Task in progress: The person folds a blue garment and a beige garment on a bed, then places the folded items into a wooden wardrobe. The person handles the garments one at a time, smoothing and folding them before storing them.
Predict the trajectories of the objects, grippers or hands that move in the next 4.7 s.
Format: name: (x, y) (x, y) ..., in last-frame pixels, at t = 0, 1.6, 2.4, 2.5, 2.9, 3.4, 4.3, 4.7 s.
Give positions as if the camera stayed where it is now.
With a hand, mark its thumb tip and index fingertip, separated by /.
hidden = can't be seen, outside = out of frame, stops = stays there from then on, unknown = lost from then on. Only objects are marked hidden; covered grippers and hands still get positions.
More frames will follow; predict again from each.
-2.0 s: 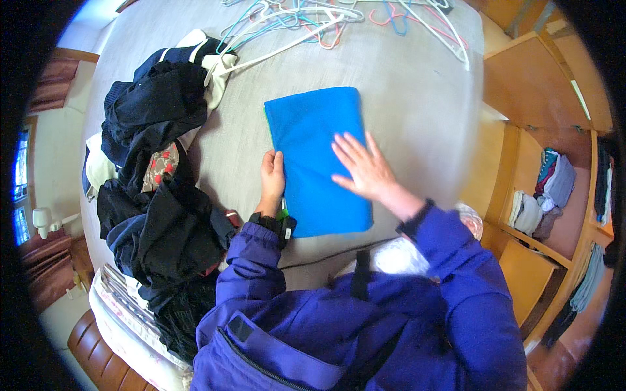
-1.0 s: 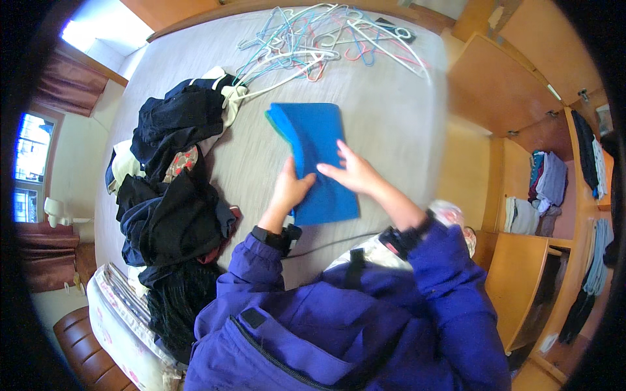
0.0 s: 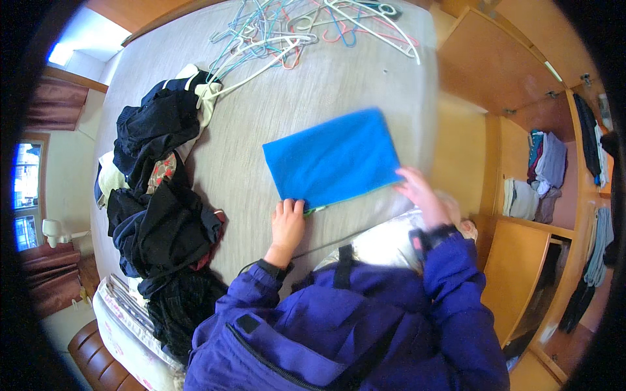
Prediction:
folded black garments: hidden hidden (545, 267) (545, 267) (545, 267) (543, 267) (543, 282) (574, 318)
upper wooden drawer: (514, 279) (514, 279) (515, 321) (509, 319) (505, 320) (510, 319) (515, 322) (520, 281)
left hand: (303, 213)/(302, 205) (255, 142)/(241, 139) (530, 305)/(540, 299) (527, 304)/(532, 297) (518, 305)/(520, 296) (519, 302)/(521, 297) (525, 296)/(524, 293) (515, 272)/(510, 277)
right hand: (397, 166)/(395, 163) (474, 193)/(469, 181) (538, 292)/(534, 293) (536, 293)/(531, 294) (536, 292)/(533, 292) (541, 287)/(539, 287) (538, 289)/(534, 283) (570, 322)/(569, 310)

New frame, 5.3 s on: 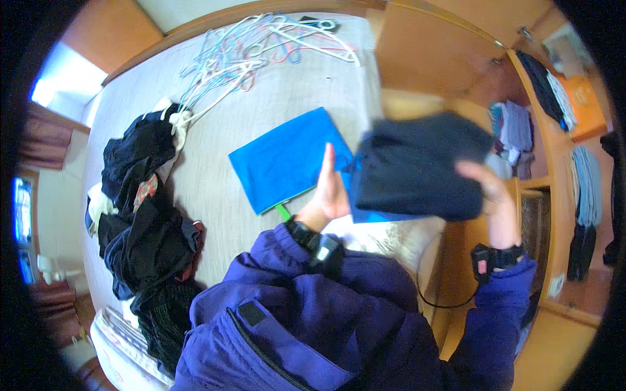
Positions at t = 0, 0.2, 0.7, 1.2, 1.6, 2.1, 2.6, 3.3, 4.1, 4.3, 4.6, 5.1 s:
blue garment with green trim: (289, 161) (289, 161) (289, 161) (289, 161) (289, 161) (289, 161) (338, 151) (357, 158) (511, 274) (489, 272) (495, 252) (502, 205)
folded black garments: (421, 168) (343, 158) (291, 162) (290, 160) (293, 163) (290, 159) (291, 164) (302, 143) (548, 260) (526, 259) (526, 244) (520, 235)
upper wooden drawer: (509, 283) (509, 283) (509, 283) (509, 283) (509, 283) (509, 283) (509, 283) (509, 283) (509, 283) (509, 283) (509, 283) (490, 292)
left hand: (332, 146)/(383, 157) (306, 166)/(313, 161) (259, 179)/(250, 176) (270, 226)/(264, 226) (267, 206)/(261, 204) (264, 166)/(254, 169) (244, 177)/(238, 188) (271, 152)/(266, 141) (551, 227)/(553, 215) (529, 225)/(538, 209) (527, 205)/(543, 177) (510, 248)/(508, 232)
right hand: (459, 166)/(445, 156) (369, 152)/(365, 142) (310, 146)/(317, 141) (311, 141)/(323, 140) (322, 139)/(336, 132) (313, 131)/(322, 128) (334, 125)/(344, 132) (353, 132)/(353, 128) (536, 300)/(530, 296) (516, 297)/(509, 293) (509, 282)/(509, 277) (479, 256)/(503, 230)

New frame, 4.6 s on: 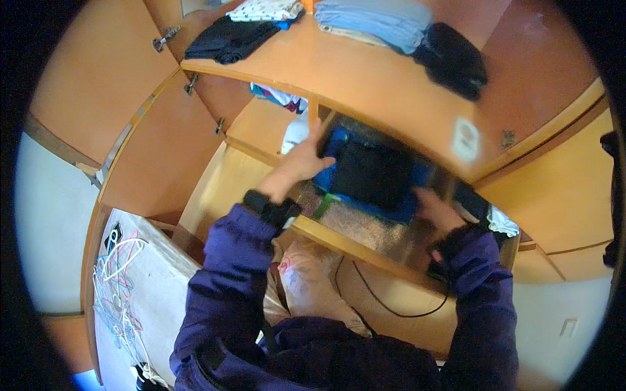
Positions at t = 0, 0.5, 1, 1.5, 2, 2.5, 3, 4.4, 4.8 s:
blue garment with green trim: (364, 205) (332, 165) (369, 150) (389, 146) (392, 139) (369, 141) (366, 139) (364, 161) (364, 161)
folded black garments: (372, 174) (367, 167) (375, 123) (389, 115) (398, 111) (396, 119) (393, 114) (371, 137) (371, 137)
upper wooden drawer: (401, 274) (393, 272) (380, 279) (350, 284) (340, 277) (336, 271) (334, 262) (308, 319) (308, 319)
left hand: (329, 164)/(317, 124) (346, 225)/(333, 214) (354, 228)/(338, 215) (352, 228)/(335, 220) (339, 219)/(330, 216) (349, 230)/(333, 222) (349, 227)/(332, 220) (340, 224)/(338, 210) (256, 315)/(255, 304)
right hand: (409, 190)/(407, 185) (365, 214)/(353, 179) (385, 164)/(371, 136) (391, 125)/(395, 104) (382, 102)/(385, 90) (363, 122)/(376, 114) (361, 110)/(372, 97) (369, 153)/(366, 139) (339, 285)/(313, 247)

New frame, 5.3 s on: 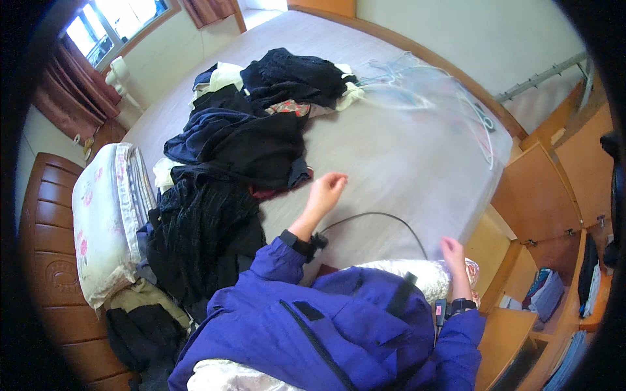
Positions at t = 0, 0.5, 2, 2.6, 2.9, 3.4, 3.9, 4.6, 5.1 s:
upper wooden drawer: (504, 347) (504, 347) (504, 347) (494, 388) (487, 387) (476, 382) outside outside outside
left hand: (346, 179)/(345, 178) (391, 201)/(391, 198) (436, 295)/(446, 294) stops
right hand: (442, 241)/(441, 241) (431, 252)/(430, 255) (449, 295)/(451, 292) (477, 371)/(476, 364) (480, 370)/(478, 363) (483, 371)/(482, 365) outside outside outside

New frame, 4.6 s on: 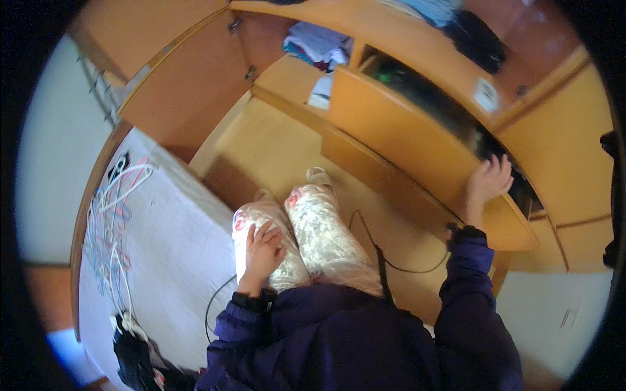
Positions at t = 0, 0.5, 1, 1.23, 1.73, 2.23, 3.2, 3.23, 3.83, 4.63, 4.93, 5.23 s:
upper wooden drawer: (435, 156) (440, 135) (439, 146) stops
lower wooden drawer: (386, 186) (386, 186) (398, 198) (407, 193) (410, 187) (404, 167) stops
stack of folded khaki, white, grey and black clothes: hidden hidden hidden hidden hidden hidden (349, 55) (349, 55) (348, 53) (356, 47) (335, 34) (291, 32)
pale grey-lavender garment: (318, 42) (318, 42) (318, 42) (318, 42) (318, 42) (318, 42) (318, 42) (318, 42) (318, 42) (328, 34) (311, 26) (276, 34)
left hand: (284, 248)/(282, 237) (286, 248)/(285, 237) (286, 243)/(285, 230) (286, 243)/(286, 231) (287, 241)/(286, 229) (254, 229)/(253, 219) (225, 225)/(225, 225) (224, 225)/(224, 225) (225, 137)/(226, 135) (240, 126)/(240, 124) (239, 124)/(239, 121) (241, 121)/(239, 117)
right hand: (488, 160)/(494, 155) (488, 134)/(500, 127) (381, 229)/(386, 217) (394, 219)/(399, 211) (366, 184)/(366, 174) (307, 174)/(303, 162) (344, 72)/(355, 64) (344, 70)/(356, 62) (337, 78)/(343, 59) (369, 43)/(381, 41) (344, 19)/(360, 14) (302, 24)/(309, 12)

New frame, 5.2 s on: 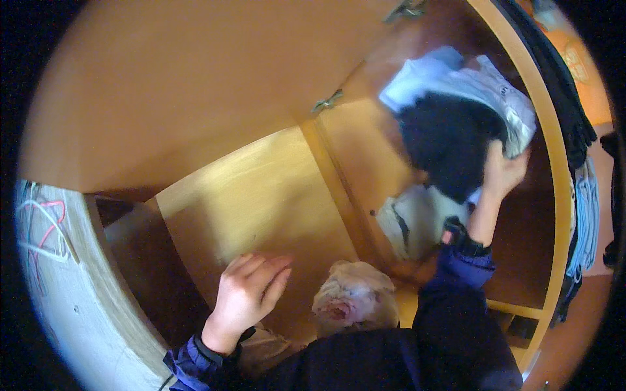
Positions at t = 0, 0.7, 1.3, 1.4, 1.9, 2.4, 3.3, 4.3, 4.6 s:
upper wooden drawer: (464, 361) (464, 361) (464, 361) (464, 361) (464, 361) (464, 361) (475, 351) (424, 381) (418, 387)
stack of folded khaki, white, grey and black clothes: (465, 122) (326, 164) (294, 173) (268, 189) outside hidden outside (126, 372) outside
pale grey-lavender garment: (421, 78) (397, 99) (376, 118) (373, 122) (375, 142) stops
left hand: (285, 273)/(285, 261) (266, 236)/(249, 203) (217, 223)/(256, 210) (208, 226)/(248, 214) outside outside outside outside/(142, 381) outside
right hand: (496, 136)/(516, 130) (419, 168)/(412, 140) (382, 211)/(379, 188) (362, 234)/(351, 212) unknown

